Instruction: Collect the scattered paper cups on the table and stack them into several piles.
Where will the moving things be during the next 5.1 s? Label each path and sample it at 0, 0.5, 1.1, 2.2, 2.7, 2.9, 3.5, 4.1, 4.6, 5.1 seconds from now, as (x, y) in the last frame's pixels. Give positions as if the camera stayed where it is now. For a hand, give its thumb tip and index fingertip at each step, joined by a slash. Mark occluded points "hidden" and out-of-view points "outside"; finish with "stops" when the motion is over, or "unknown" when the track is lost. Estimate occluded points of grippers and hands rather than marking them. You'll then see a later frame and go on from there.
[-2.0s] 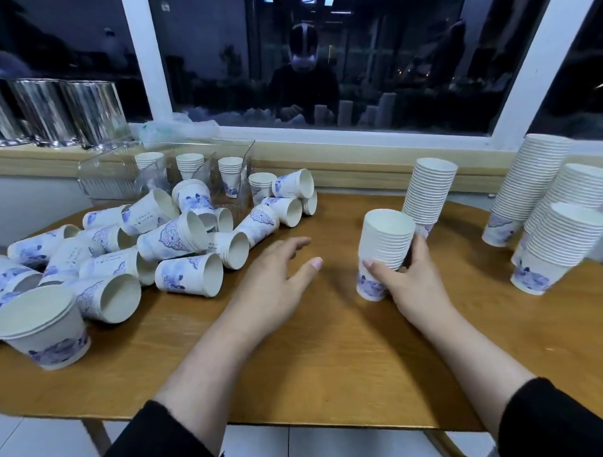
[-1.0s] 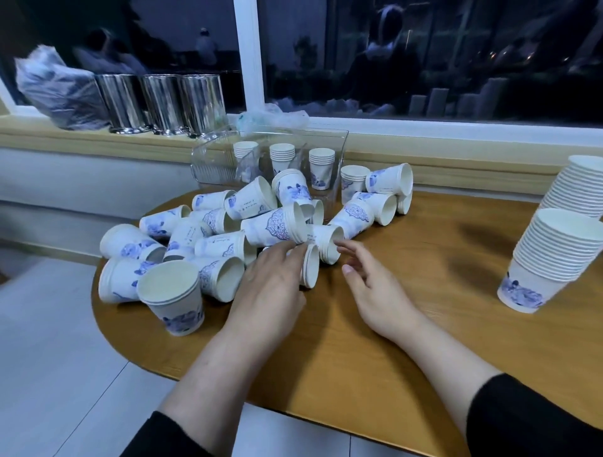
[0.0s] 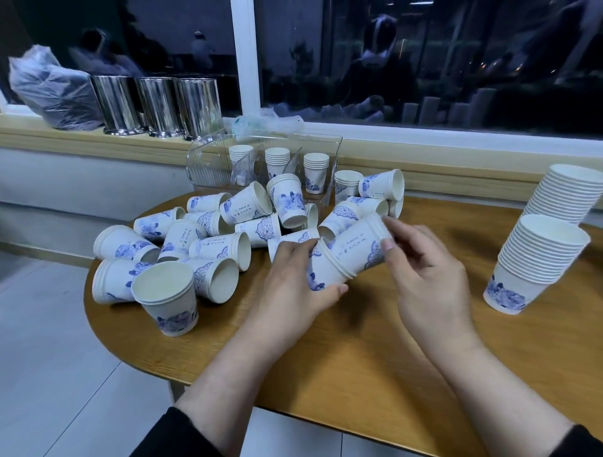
nested blue-patterned paper cups: (322, 268) (286, 286) (315, 277) (369, 280) (369, 280) (369, 280) (369, 280) (374, 276) (345, 255) (306, 246)
nested blue-patterned paper cups: (361, 244) (286, 263) hidden hidden hidden hidden hidden hidden hidden hidden
nested blue-patterned paper cups: (292, 242) (292, 242) (363, 201) hidden hidden hidden hidden hidden hidden hidden
nested blue-patterned paper cups: (169, 299) (169, 299) (169, 299) (178, 290) (176, 286) (182, 287) (281, 286) (393, 201) hidden hidden
nested blue-patterned paper cups: (212, 279) (212, 279) (212, 279) (212, 279) (212, 279) (221, 286) (280, 254) hidden hidden hidden
nested blue-patterned paper cups: (340, 219) (340, 219) (340, 219) (340, 219) (340, 219) (340, 219) (340, 219) (340, 219) (340, 219) (356, 232)
left hand: (345, 287)/(321, 239) (308, 298)/(280, 257) (338, 297)/(310, 253) (195, 281)/(174, 273) (191, 298)/(165, 293) (196, 297)/(165, 295) (305, 298)/(252, 233) (393, 294)/(337, 227) (369, 277)/(335, 239) (333, 262)/(300, 231)
right hand: (384, 241)/(380, 218) (327, 265)/(332, 245) (399, 207)/(396, 198) (263, 289)/(252, 271) (216, 297)/(204, 266) (222, 285)/(219, 268) (284, 260)/(270, 244) (405, 193)/(396, 161) (415, 230)/(408, 222) (367, 232)/(368, 232)

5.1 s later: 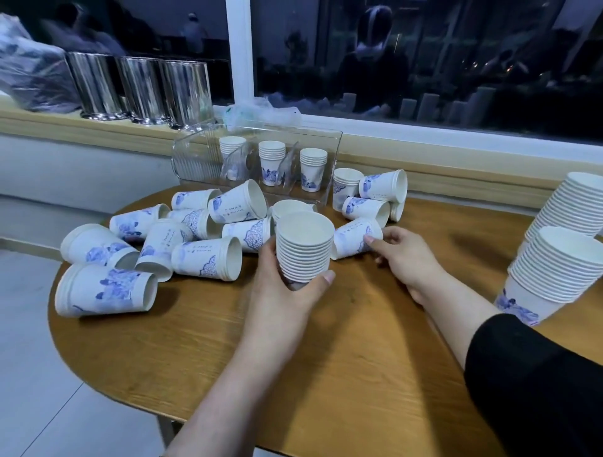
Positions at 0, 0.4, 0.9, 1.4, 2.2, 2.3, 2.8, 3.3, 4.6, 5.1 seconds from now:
nested blue-patterned paper cups: (303, 256) (340, 259) (437, 266) (448, 270) (448, 270) (448, 270) (448, 270) (448, 270) (448, 270) (452, 265)
nested blue-patterned paper cups: (356, 238) (439, 172) hidden hidden hidden hidden hidden hidden hidden hidden
nested blue-patterned paper cups: (287, 211) (287, 211) (287, 211) (287, 211) (288, 233) (275, 250) (265, 262) (271, 262) (547, 345) outside
nested blue-patterned paper cups: hidden hidden (299, 216) (299, 216) (299, 216) (299, 216) (299, 216) (339, 221) hidden hidden
left hand: (334, 274)/(297, 237) (364, 283)/(331, 242) (461, 302)/(423, 250) (390, 281)/(377, 236) (282, 278)/(247, 237) (293, 279)/(251, 231) (290, 275)/(248, 241) (294, 279)/(260, 243) (454, 341)/(405, 251) (470, 300)/(433, 248)
right hand: (367, 237)/(368, 237) (453, 175)/(448, 161) (458, 253)/(426, 233) (481, 214)/(456, 200) (295, 233)/(304, 236) (285, 249)/(293, 253) (305, 233)/(292, 225) (340, 213)/(344, 197) (515, 349)/(572, 288) outside

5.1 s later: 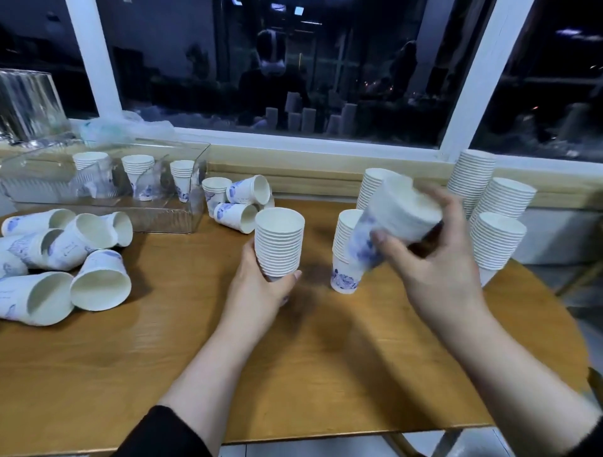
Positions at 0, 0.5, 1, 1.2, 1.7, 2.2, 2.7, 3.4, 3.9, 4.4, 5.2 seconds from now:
tall stack of paper cups: (348, 254) (348, 254) (394, 248) (420, 248) (437, 249) stops
nested blue-patterned paper cups: (279, 250) (284, 250) (328, 251) (365, 249) (396, 245) stops
nested blue-patterned paper cups: (391, 222) (356, 219) hidden hidden hidden hidden hidden hidden hidden hidden hidden
nested blue-patterned paper cups: (236, 217) (236, 217) (236, 217) (236, 217) (236, 217) (236, 217) (239, 219) (244, 221) (231, 219) (216, 212) (221, 215)
nested blue-patterned paper cups: (249, 190) (249, 190) (249, 190) (249, 190) (249, 190) (249, 190) (249, 190) (279, 192) (254, 193) hidden hidden
nested blue-patterned paper cups: (264, 208) (264, 208) (264, 208) (264, 208) (264, 208) (264, 208) (264, 208) (264, 208) (264, 208) (264, 208) (236, 180)
left hand: (295, 276)/(267, 238) (301, 272)/(273, 239) (341, 283)/(318, 247) (374, 283)/(354, 248) (400, 273)/(360, 231) (253, 244)/(233, 210) (245, 236)/(234, 202) (252, 237)/(245, 201) (243, 231)/(227, 201) (233, 221)/(210, 202) (234, 224)/(214, 204)
right hand: (373, 232)/(414, 187) (335, 232)/(364, 191) (372, 269)/(408, 234) (398, 271)/(433, 239) (430, 270)/(463, 255) (288, 258)/(290, 246) (252, 212)/(245, 202) (290, 194)/(295, 183) (269, 193)/(263, 179) (269, 209)/(267, 201) (257, 175)/(253, 160)

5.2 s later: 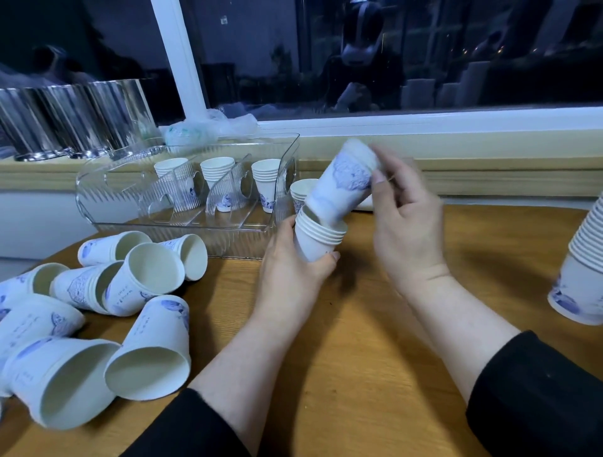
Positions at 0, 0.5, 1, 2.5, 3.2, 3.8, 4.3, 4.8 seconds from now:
nested blue-patterned paper cups: (318, 237) (310, 228) (313, 231) (330, 230) (490, 312) (548, 330) stops
blue-patterned paper cup: (357, 194) (357, 194) (372, 177) hidden hidden hidden hidden hidden
nested blue-patterned paper cups: (302, 193) (302, 193) (302, 193) (368, 154) hidden hidden hidden hidden
left hand: (339, 253)/(307, 220) (332, 246)/(299, 223) (333, 247)/(303, 222) (346, 254)/(316, 226) (561, 409)/(494, 301) outside/(505, 308) (50, 392)/(61, 310) (43, 411)/(83, 313)
right hand: (379, 174)/(372, 149) (378, 211)/(373, 202) (400, 175)/(403, 162) (406, 148)/(398, 127) (559, 388)/outside outside (220, 439)/(244, 365) (194, 349)/(191, 328)

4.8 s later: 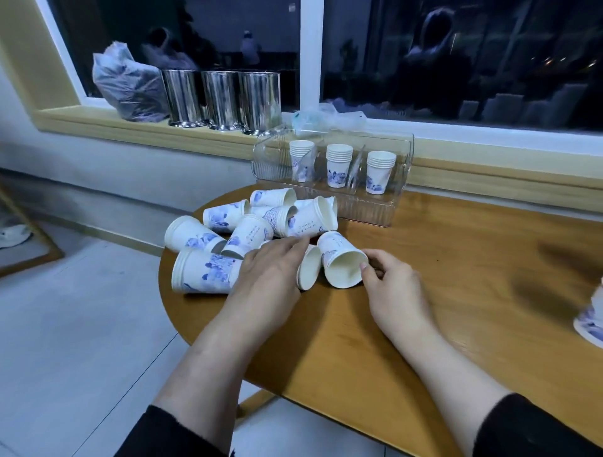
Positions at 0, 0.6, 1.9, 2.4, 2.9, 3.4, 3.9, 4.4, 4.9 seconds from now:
nested blue-patterned paper cups: (300, 267) (332, 272) (308, 261) (180, 253) (237, 263) (286, 262) (290, 269) (263, 248) (270, 246)
nested blue-patterned paper cups: (341, 259) (382, 257) hidden hidden hidden hidden hidden hidden hidden
nested blue-patterned paper cups: (205, 271) (205, 271) (205, 271) (252, 261) (304, 250) (363, 238) (318, 213) hidden hidden
nested blue-patterned paper cups: (248, 236) (248, 236) (248, 236) (248, 236) (248, 236) (248, 236) (292, 237) (337, 238) (323, 191)
left hand: (288, 275)/(309, 227) (350, 297)/(329, 239) (334, 275)/(302, 238) (207, 255)/(178, 245) (260, 272)/(236, 257) (309, 281)/(283, 253) (313, 283)/(283, 247) (289, 266)/(258, 240) (293, 265)/(263, 238)
right hand: (363, 264)/(358, 252) (415, 244)/(405, 237) (327, 218)/(310, 219) (246, 264)/(244, 238) (248, 293)/(235, 258) (342, 237)/(348, 198) (301, 214)/(315, 183) (331, 236)/(335, 208) (336, 179)/(337, 186)

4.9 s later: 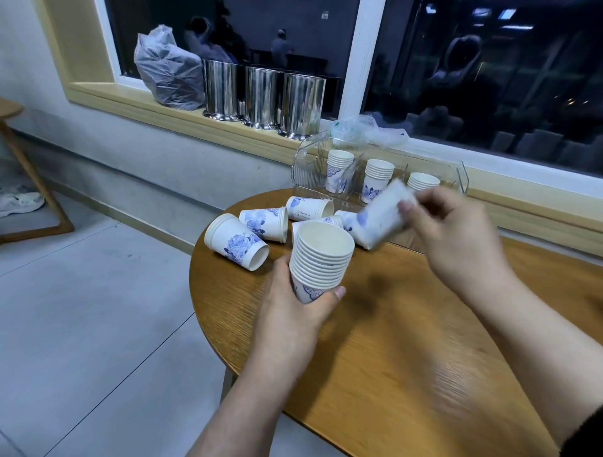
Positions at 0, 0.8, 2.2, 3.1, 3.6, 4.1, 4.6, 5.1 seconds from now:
nested blue-patterned paper cups: (319, 264) (294, 253) (306, 246) (358, 269) (448, 277) (472, 296) stops
nested blue-patterned paper cups: (351, 226) (351, 226) (351, 226) (392, 210) hidden hidden hidden hidden
left hand: (345, 289)/(313, 255) (318, 279)/(282, 251) (326, 280)/(292, 245) (374, 304)/(346, 264) (437, 327)/(425, 265) (425, 303)/(418, 260) (240, 236)/(186, 219) (226, 219)/(230, 230)
right hand: (402, 202)/(401, 210) (358, 251)/(360, 237) (369, 243)/(361, 234) (419, 202)/(401, 181) (454, 300)/(453, 268) (544, 325)/(568, 307) (310, 267)/(308, 242) (284, 236)/(274, 227)

